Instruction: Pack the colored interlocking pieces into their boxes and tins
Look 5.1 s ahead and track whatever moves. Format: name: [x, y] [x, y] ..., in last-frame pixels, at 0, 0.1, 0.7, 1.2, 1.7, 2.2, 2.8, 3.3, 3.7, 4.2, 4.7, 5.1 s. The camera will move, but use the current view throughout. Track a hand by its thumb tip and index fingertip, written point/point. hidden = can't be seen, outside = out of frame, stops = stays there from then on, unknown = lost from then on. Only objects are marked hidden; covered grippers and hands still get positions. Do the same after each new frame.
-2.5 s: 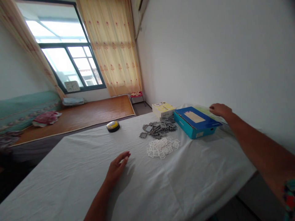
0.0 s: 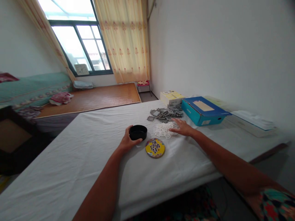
round black tin: [138, 133] [139, 133] [141, 134] [142, 135] [142, 137] [142, 135] stops
bunch of white interlocking pieces: [164, 130] [164, 130] [161, 129] [171, 118] [141, 129] [144, 134] stops
bunch of white interlocking pieces: hidden hidden hidden [157, 129] [157, 129] [157, 129] [157, 129] [157, 130] [156, 132] [149, 120] [139, 131] [145, 132]
left hand: [141, 140]/[133, 126] [142, 140]/[134, 126] [144, 142]/[136, 127] [145, 144]/[138, 127] stops
right hand: [168, 131]/[170, 120] [167, 134]/[168, 121] [168, 131]/[164, 126] [168, 121]/[167, 117] [140, 131]/[137, 125] [148, 127]/[141, 124] [166, 125]/[163, 126] [154, 137]/[152, 130] [157, 135]/[154, 132] [149, 122]/[149, 119] [141, 126]/[139, 126] [147, 130]/[146, 131]

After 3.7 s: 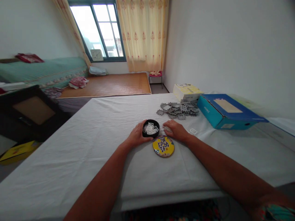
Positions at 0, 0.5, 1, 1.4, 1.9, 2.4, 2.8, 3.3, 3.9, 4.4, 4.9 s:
bunch of white interlocking pieces: [166, 129] [161, 114] [147, 124] [153, 126] hidden hidden hidden hidden hidden hidden hidden
bunch of white interlocking pieces: hidden [176, 131] [176, 131] [176, 131] [176, 131] [176, 131] [176, 131] [175, 130] [177, 132] [180, 124] [152, 126]
right hand: [166, 131]/[163, 128] [159, 117]/[160, 113] [150, 119]/[148, 119] [156, 125]/[154, 125] [174, 120]/[169, 120] [181, 125]/[174, 125] [185, 137]/[185, 123] [172, 132]/[172, 128] [175, 133]/[176, 132] [174, 124]/[177, 127] [147, 122]/[149, 122]

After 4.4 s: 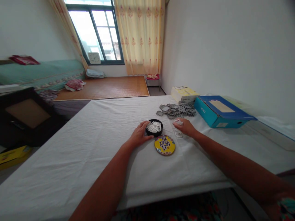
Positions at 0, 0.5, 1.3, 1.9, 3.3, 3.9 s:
round yellow patterned tin lid: [165, 145] [165, 145] [165, 145] [164, 145] [153, 126] [155, 126]
bunch of white interlocking pieces: [179, 123] [153, 125] hidden hidden hidden hidden
left hand: [153, 137]/[150, 122] [152, 137]/[149, 120] [154, 134]/[155, 123] [153, 131]/[154, 123] [139, 123]/[141, 119] [156, 141]/[149, 118]
right hand: [173, 123]/[177, 126] [148, 122]/[150, 122] [178, 134]/[179, 133] [164, 139]/[164, 137] [150, 134]/[150, 121] [152, 132]/[152, 121]

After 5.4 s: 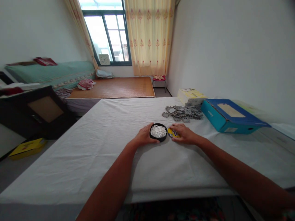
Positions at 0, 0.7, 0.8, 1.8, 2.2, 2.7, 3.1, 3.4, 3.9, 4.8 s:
round black tin: [158, 132] [156, 133] [155, 132] [259, 146] [265, 146] stops
round yellow patterned tin lid: [174, 133] [157, 130] [156, 130] [262, 141] [268, 143] stops
white cardboard box: [191, 99] [191, 99] [191, 99] [191, 99] [191, 99] [191, 99] [191, 99] [188, 99] [189, 97] [147, 112]
pale yellow cardboard box lid: [192, 94] [192, 94] [192, 94] [192, 94] [192, 94] [192, 94] [192, 94] [189, 94] [189, 92] [147, 101]
left hand: [159, 142]/[155, 123] [156, 140]/[154, 123] [156, 140]/[152, 122] [156, 131]/[156, 125] [164, 136]/[165, 132] [170, 136]/[173, 133] [158, 129]/[163, 129] [157, 129]/[163, 129] [158, 129]/[164, 130] [143, 115]/[137, 104]
right hand: [175, 140]/[171, 127] [156, 139]/[154, 124] [155, 138]/[153, 124] [256, 142]/[262, 134] [230, 136]/[224, 130] [208, 121]/[204, 117] [202, 101]/[201, 93] [198, 104]/[196, 95] [197, 96]/[197, 92] [156, 108]/[152, 102]

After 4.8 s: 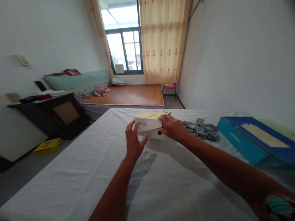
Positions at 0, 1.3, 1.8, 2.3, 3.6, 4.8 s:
white cardboard box: [153, 129] [155, 142] stops
pale yellow cardboard box lid: [152, 118] [126, 121] [125, 122] [126, 126] stops
bunch of gray interlocking pieces: [201, 130] [192, 130] [191, 128] [190, 127] [152, 146] [152, 146]
left hand: [146, 135]/[140, 123] [121, 131]/[108, 126] [120, 130]/[108, 129] [117, 132]/[106, 128] [142, 136]/[147, 133] [142, 136]/[147, 134]
right hand: [161, 127]/[158, 120] [191, 140]/[186, 122] unknown

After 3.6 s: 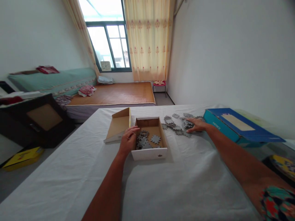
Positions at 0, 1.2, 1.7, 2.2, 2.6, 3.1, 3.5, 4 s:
bunch of gray interlocking pieces: hidden [189, 125] [150, 126] [150, 136] [150, 136] [150, 136] hidden hidden
bunch of gray interlocking pieces: hidden [175, 125] [175, 125] [175, 125] [174, 122] [181, 115] [144, 129] [147, 135]

